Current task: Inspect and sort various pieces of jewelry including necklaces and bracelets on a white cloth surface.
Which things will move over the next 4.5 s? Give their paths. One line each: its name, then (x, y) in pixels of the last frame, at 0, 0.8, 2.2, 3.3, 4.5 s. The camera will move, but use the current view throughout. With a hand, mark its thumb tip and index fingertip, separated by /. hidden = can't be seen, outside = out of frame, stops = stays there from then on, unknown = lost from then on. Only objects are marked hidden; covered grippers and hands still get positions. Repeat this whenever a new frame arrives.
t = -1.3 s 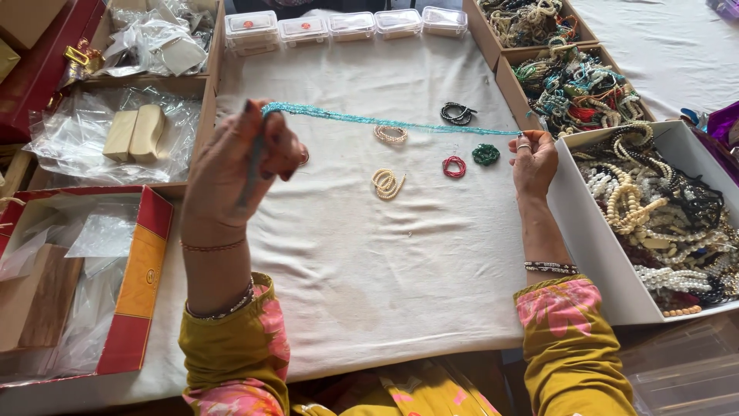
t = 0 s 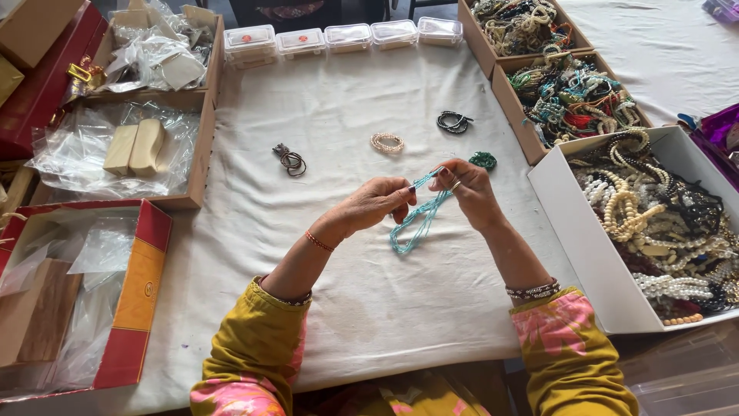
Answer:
turquoise bead necklace: (418, 217) (396, 210) (394, 159) (417, 194) (415, 189)
left hand: (411, 188)/(412, 208) (375, 144)/(389, 142) (382, 149)/(399, 131) (418, 190)/(429, 200) (413, 189)/(424, 195)
right hand: (440, 173)/(433, 174) (396, 212)/(390, 212) (412, 189)/(404, 196) (426, 177)/(430, 174) (424, 179)/(424, 173)

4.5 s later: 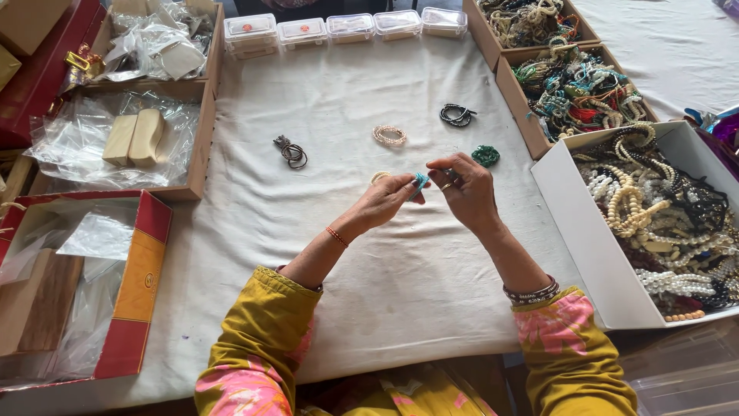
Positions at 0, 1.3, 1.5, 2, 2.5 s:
turquoise bead necklace: (420, 183) (404, 171) (403, 171) (405, 178) (411, 177)
left hand: (419, 183)/(429, 189) (406, 163)/(416, 177) (404, 163)/(412, 177) (403, 171)/(408, 183) (414, 182)/(413, 188)
right hand: (430, 173)/(430, 166) (424, 181)/(415, 173) (424, 186)/(412, 175) (415, 191)/(405, 172) (417, 184)/(411, 177)

